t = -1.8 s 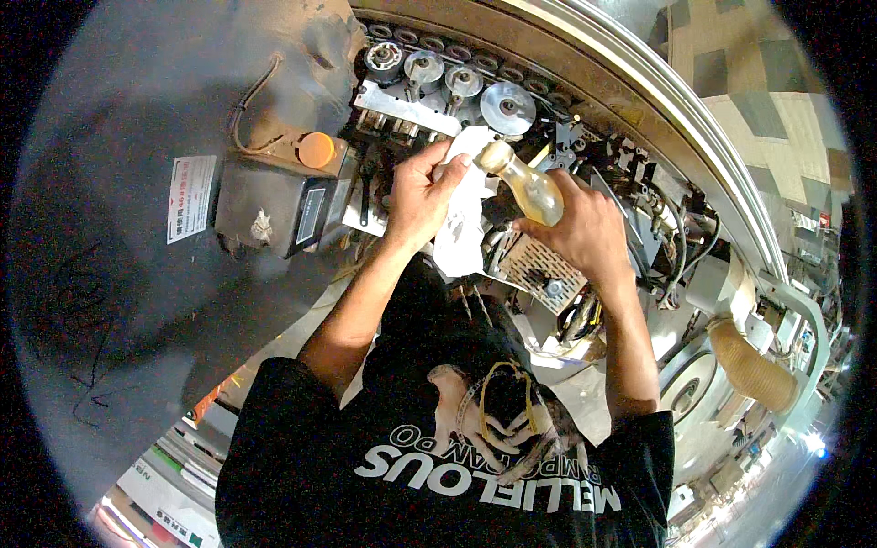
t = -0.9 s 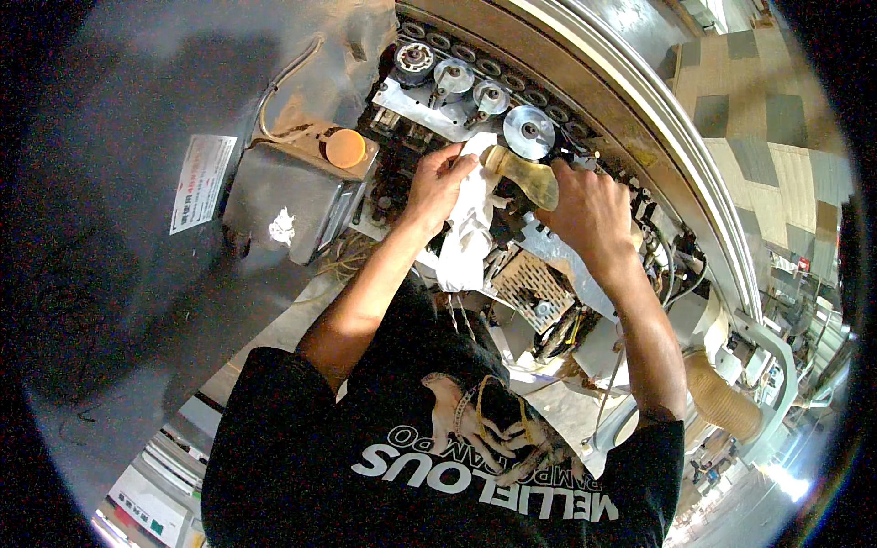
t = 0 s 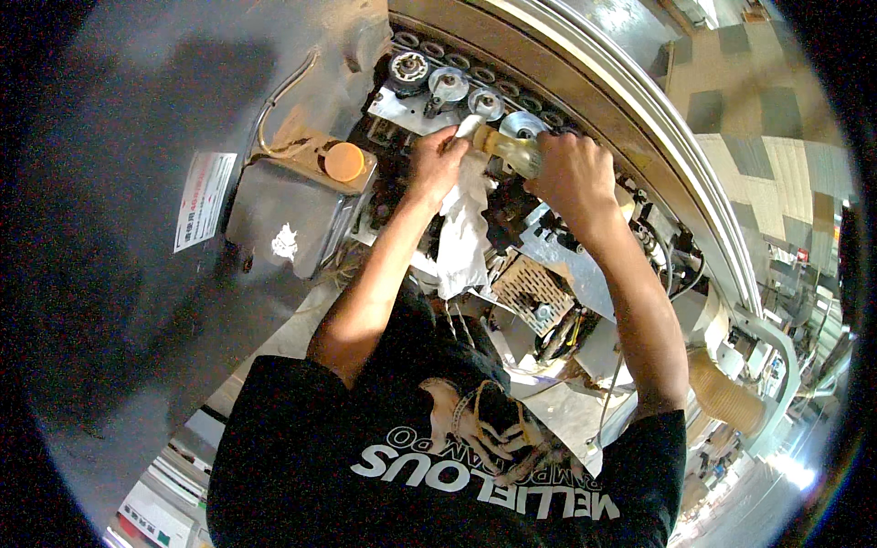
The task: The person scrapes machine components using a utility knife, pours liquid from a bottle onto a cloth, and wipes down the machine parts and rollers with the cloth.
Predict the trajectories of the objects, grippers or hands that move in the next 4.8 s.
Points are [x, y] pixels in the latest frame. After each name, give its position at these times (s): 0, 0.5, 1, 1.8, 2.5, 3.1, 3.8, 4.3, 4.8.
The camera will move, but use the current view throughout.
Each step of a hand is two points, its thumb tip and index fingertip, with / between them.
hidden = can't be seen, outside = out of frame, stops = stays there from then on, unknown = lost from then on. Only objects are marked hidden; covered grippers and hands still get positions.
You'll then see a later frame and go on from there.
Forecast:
white cloth: [465, 216] [458, 206] [469, 206] [470, 193] [462, 207] [456, 201] [454, 203] [470, 152] [483, 175]
plastic bottle of yellow liquid: [521, 155] [557, 162] [634, 282] [629, 277] [643, 277] stops
left hand: [468, 144]/[466, 133] [429, 133]/[444, 130] [471, 127]/[465, 117] [468, 129]/[463, 112] [464, 133]/[461, 112] [457, 140]/[456, 117] [459, 141]/[460, 119] [466, 134]/[476, 105] [488, 111]/[489, 95]
right hand: [538, 181]/[552, 156] [547, 193]/[574, 161] [616, 274]/[641, 264] [619, 286]/[645, 281] [462, 95]/[486, 80] [458, 102]/[483, 81] [450, 105]/[474, 75] [470, 105]/[500, 78] [489, 87]/[512, 67]

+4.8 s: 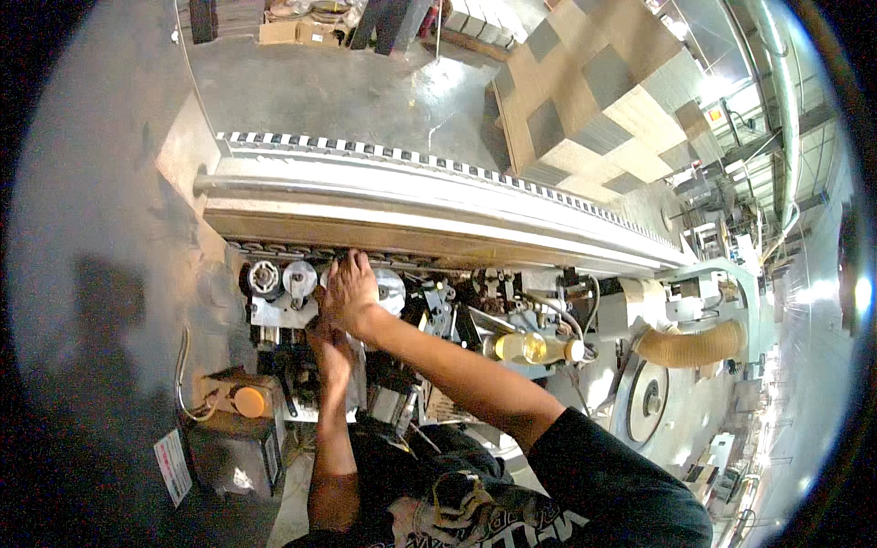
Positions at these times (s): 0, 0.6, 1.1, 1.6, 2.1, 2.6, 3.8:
white cloth: [356, 373] [350, 379] [355, 374] [341, 354] [341, 350] [335, 355] [328, 352]
left hand: [334, 318]/[329, 300] [332, 326]/[317, 305] [334, 327]/[328, 312] [337, 343]/[321, 314] [341, 350]/[322, 327] [334, 354]/[317, 326] [333, 358]/[311, 339]
right hand: [323, 300]/[336, 264] [321, 301]/[330, 272] [322, 309]/[326, 273] [325, 320]/[325, 275] [321, 324]/[323, 289] [315, 318]/[327, 291] [314, 335]/[317, 296]

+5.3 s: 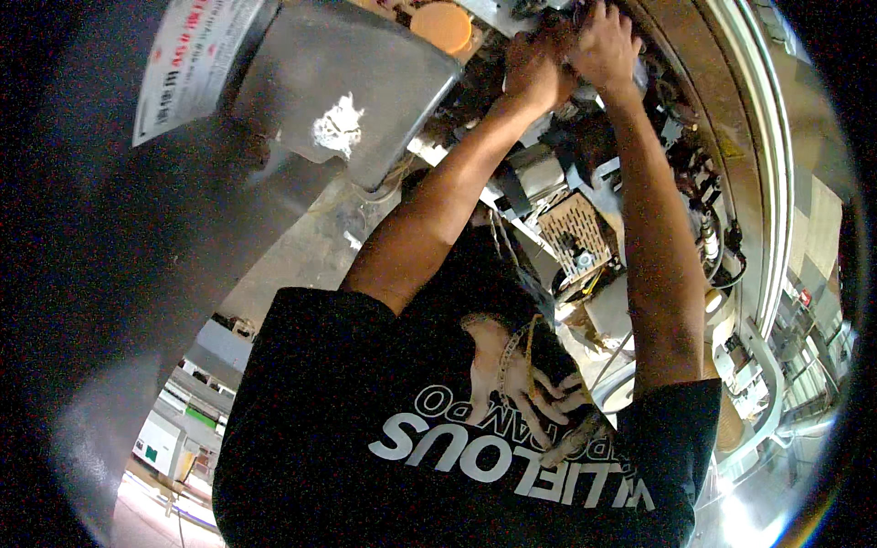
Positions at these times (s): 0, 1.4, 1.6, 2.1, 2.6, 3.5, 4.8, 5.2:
white cloth: [570, 75] [565, 65] [561, 69] [556, 67] [562, 54] [560, 69] [543, 97] [546, 79]
left hand: [564, 74]/[558, 36] [565, 72]/[557, 32] [560, 76]/[555, 38] [558, 80]/[551, 44] [570, 65]/[562, 36] [561, 75]/[551, 43] [527, 66]/[521, 43] [537, 59]/[527, 30]
right hand: [572, 33]/[604, 11] [572, 31]/[600, 4] [570, 33]/[597, 8] [562, 31]/[604, 13] [571, 25]/[602, 4] [568, 31]/[603, 17] [600, 47]/[631, 26] [628, 181]/[627, 172]

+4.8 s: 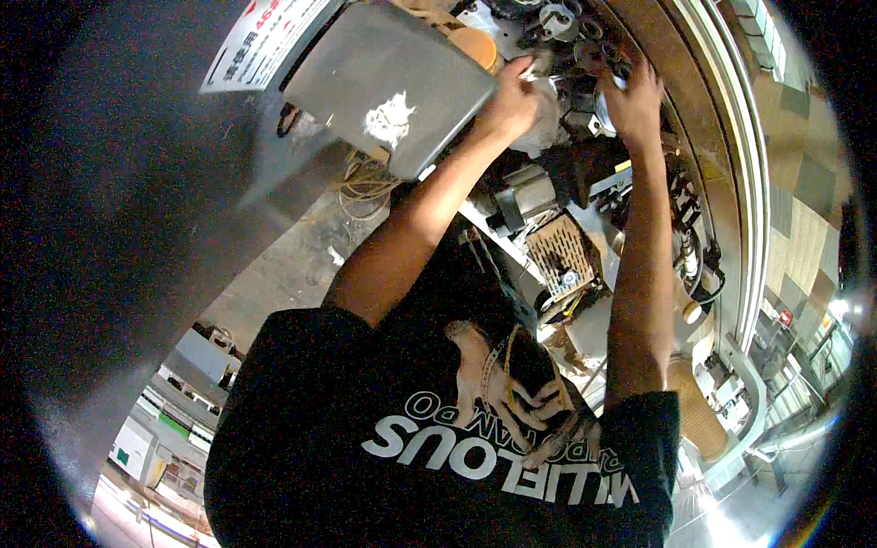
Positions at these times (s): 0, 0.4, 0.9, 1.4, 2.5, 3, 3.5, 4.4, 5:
white cloth: [543, 114] [547, 97] [558, 108] [571, 127] [502, 124] [521, 72] [538, 80] [524, 84] [523, 88]
left hand: [530, 84]/[526, 62] [540, 78]/[533, 52] [551, 84]/[554, 60] [560, 86]/[553, 69] [480, 103]/[501, 94] [497, 51]/[495, 33] [515, 38]/[512, 19] [510, 30]/[514, 32] [504, 33]/[506, 29]
right hand: [598, 69]/[626, 52] [619, 190]/[619, 182] [580, 212]/[578, 208] [577, 200]/[575, 192] [571, 199]/[567, 193] [575, 16]/[592, 7] [528, 7]/outside [531, 25]/[551, 16] [540, 16]/[552, 16]

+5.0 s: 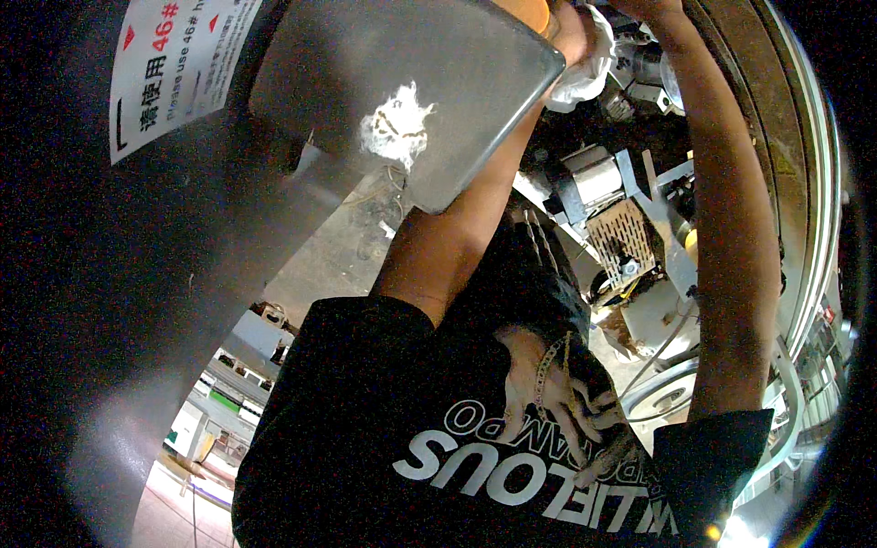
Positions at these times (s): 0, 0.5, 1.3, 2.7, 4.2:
white cloth: [589, 66] [596, 52] [588, 41] [616, 37] [608, 26]
left hand: outside [537, 14]/outside outside outside outside

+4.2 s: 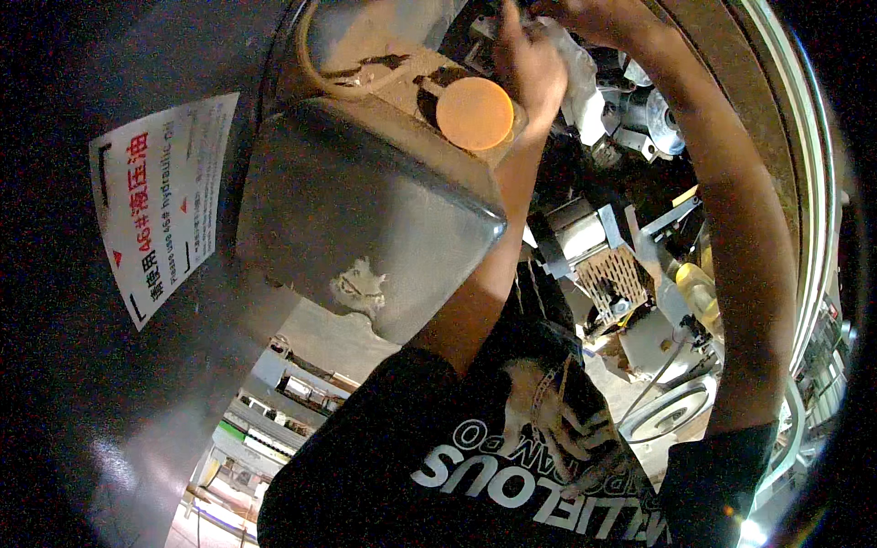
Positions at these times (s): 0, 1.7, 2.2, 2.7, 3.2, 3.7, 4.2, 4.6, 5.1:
left hand: [537, 41]/[498, 7] outside [552, 35]/[528, 9] outside [555, 43]/[525, 4] [535, 32]/[512, 4] [529, 22]/[503, 2] [537, 35]/[511, 7] [521, 7]/outside
right hand: [547, 4]/outside [557, 13]/outside outside outside outside [560, 11]/outside [537, 10]/outside [538, 11]/outside [541, 4]/outside

